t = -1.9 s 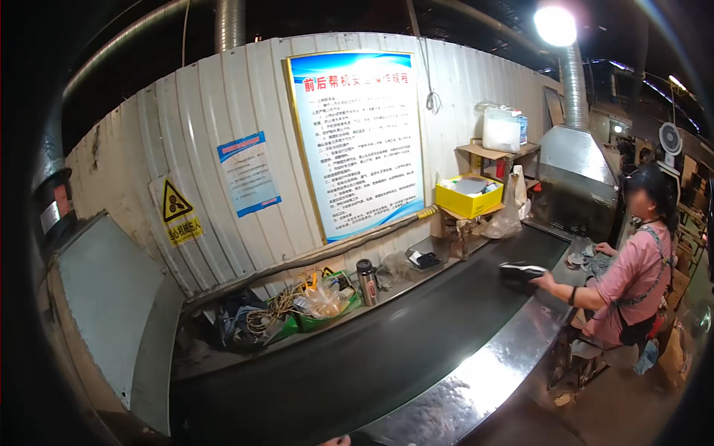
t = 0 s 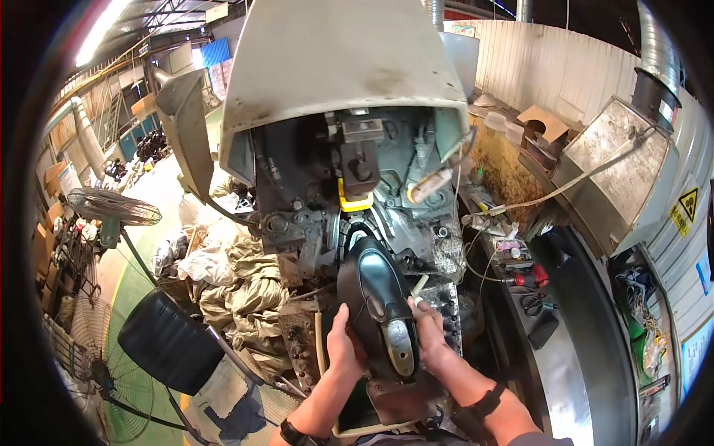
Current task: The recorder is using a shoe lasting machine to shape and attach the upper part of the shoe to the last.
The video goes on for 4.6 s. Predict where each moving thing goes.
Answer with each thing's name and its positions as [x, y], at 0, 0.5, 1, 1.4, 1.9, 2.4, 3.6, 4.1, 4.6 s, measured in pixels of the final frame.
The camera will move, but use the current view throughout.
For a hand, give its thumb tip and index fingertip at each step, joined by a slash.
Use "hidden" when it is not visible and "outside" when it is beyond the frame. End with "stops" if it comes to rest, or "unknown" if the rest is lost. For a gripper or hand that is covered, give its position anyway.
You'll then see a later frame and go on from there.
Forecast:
black loafer on a green last: [379, 303] [358, 261] [356, 257] [357, 259] [358, 260] [360, 266] [443, 302] hidden hidden
left hand: [344, 306]/[364, 303] [345, 285]/[356, 287] [345, 290]/[357, 289] [346, 288]/[355, 293] [345, 296]/[363, 294] [349, 298]/[368, 293] unknown
right hand: [411, 302]/[405, 302] [397, 278]/[393, 280] [395, 282]/[393, 280] [396, 273]/[392, 273] [401, 288]/[378, 302] [402, 290]/[381, 298] outside outside outside

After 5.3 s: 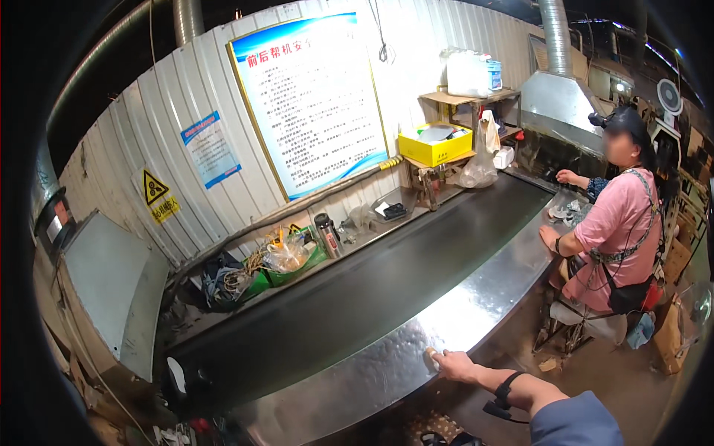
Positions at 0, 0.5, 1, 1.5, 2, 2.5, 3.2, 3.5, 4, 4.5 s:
black loafer on a green last: hidden hidden hidden hidden hidden hidden outside outside [441, 284] [453, 239]
left hand: [302, 443]/[296, 431] [304, 439]/[300, 428] [312, 442]/[314, 432] outside outside outside outside outside outside outside
right hand: [440, 376]/[435, 357] [438, 373]/[431, 357] [432, 369]/[423, 359] [434, 378]/[424, 360] [437, 381]/[427, 359] [428, 382]/[429, 359] [404, 433]/[390, 432] [428, 426]/[419, 417] [457, 267]/[462, 257] [369, 357]/[359, 343]

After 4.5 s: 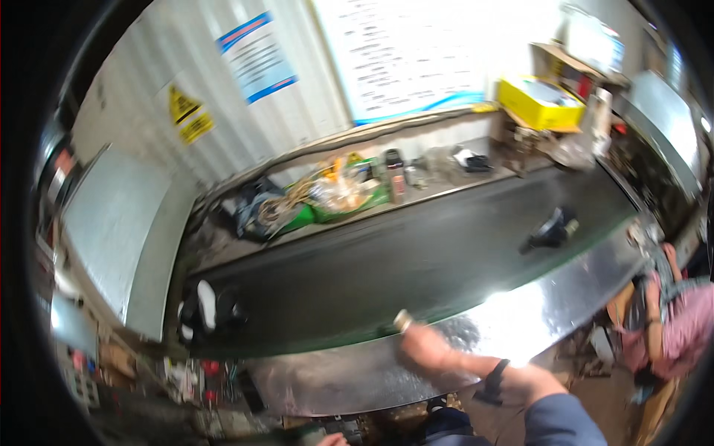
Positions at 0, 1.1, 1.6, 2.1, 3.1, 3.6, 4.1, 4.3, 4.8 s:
black leather shoe upper: [230, 311] [354, 341] [341, 337] [406, 343] [395, 389] [387, 371] [390, 392] [384, 394] [320, 438]
green shoe last with white insole: [205, 307] [205, 307] [221, 296] [283, 341] [342, 355] [368, 393] [383, 412] [367, 419] outside
left hand: [345, 439]/[344, 432] [240, 302]/[228, 298] [232, 324]/[216, 318] [302, 364]/[305, 352] [354, 354]/[364, 359] [351, 333]/[349, 338] [365, 358]/[352, 357] [342, 367]/[333, 367] outside
right hand: [415, 342]/[410, 323] [377, 351]/[399, 350] [338, 346]/[362, 336] [419, 372]/[430, 356] [397, 441]/[389, 429] [376, 417]/[398, 389] [395, 432]/[405, 401] [389, 438]/[398, 397] outside

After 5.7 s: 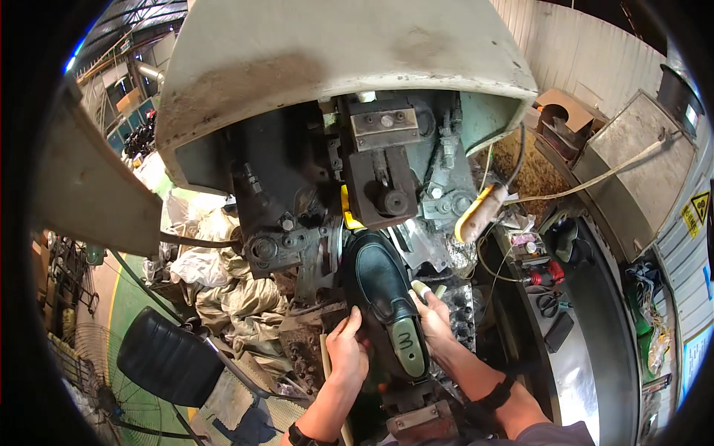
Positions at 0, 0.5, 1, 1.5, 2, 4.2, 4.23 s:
black leather shoe upper: [379, 292] [381, 293] [378, 288] [380, 291] [379, 289] [387, 309] [387, 309]
left hand: [356, 309]/[363, 311] [354, 308]/[364, 308] [353, 306]/[365, 308] [353, 303]/[365, 300] [361, 310]/[385, 303] [431, 321]/[384, 292] [431, 322]/[385, 292]
right hand: [411, 293]/[411, 283] [409, 291]/[416, 284] [407, 291]/[417, 280] [410, 284]/[411, 287] [421, 301]/[391, 314] [455, 335]/[462, 332] [455, 336]/[462, 333]

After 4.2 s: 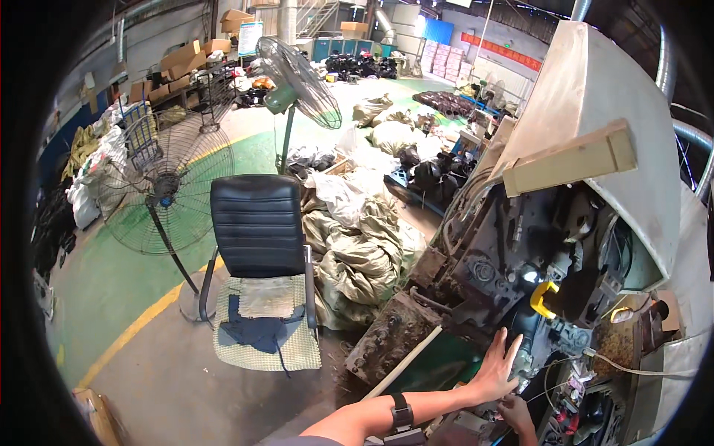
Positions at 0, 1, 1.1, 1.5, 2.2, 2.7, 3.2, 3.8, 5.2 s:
black leather shoe upper: [522, 332] [522, 332] [522, 332] [522, 332] [522, 332] [522, 332] [509, 344] hidden hidden
left hand: [517, 373]/[518, 331] [511, 369]/[512, 329] [511, 369]/[512, 329] [512, 371]/[512, 330] [510, 373]/[512, 333] [490, 351]/[485, 327] [451, 344]/[455, 344] [489, 337]/[491, 333] outside
right hand: [495, 404]/[499, 406] [489, 402]/[502, 399] [490, 402]/[502, 398] [491, 401]/[502, 396] [493, 401]/[503, 397] [516, 387]/[520, 387] [478, 368]/[511, 354] [474, 405]/[527, 375] outside

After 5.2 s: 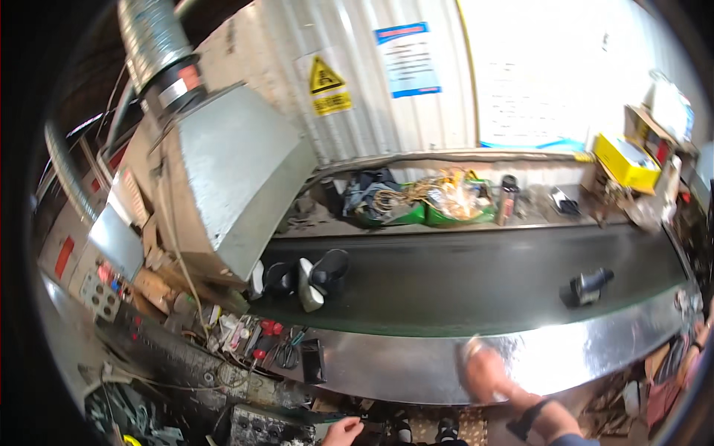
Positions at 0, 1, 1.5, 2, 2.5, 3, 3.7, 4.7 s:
black leather shoe upper: [329, 270] [430, 342] [461, 345] [483, 347] [484, 361] [416, 363] hidden [375, 411]
green shoe last with white insole: [308, 285] [308, 285] [322, 280] [375, 320] [415, 359] hidden hidden outside
left hand: [360, 424]/[358, 419] [393, 296]/[396, 288] [323, 306]/[306, 290] [371, 347]/[385, 338] [439, 403]/[448, 397] [399, 334]/[404, 343] [404, 347]/[396, 350] [290, 411]/[290, 411]
right hand: [476, 364]/[476, 358] [447, 352]/[468, 349] [472, 364]/[483, 355] [499, 375]/[508, 364] [511, 385]/[505, 378] [421, 417]/[421, 402] [434, 422]/[446, 395] [339, 432]/[342, 419]

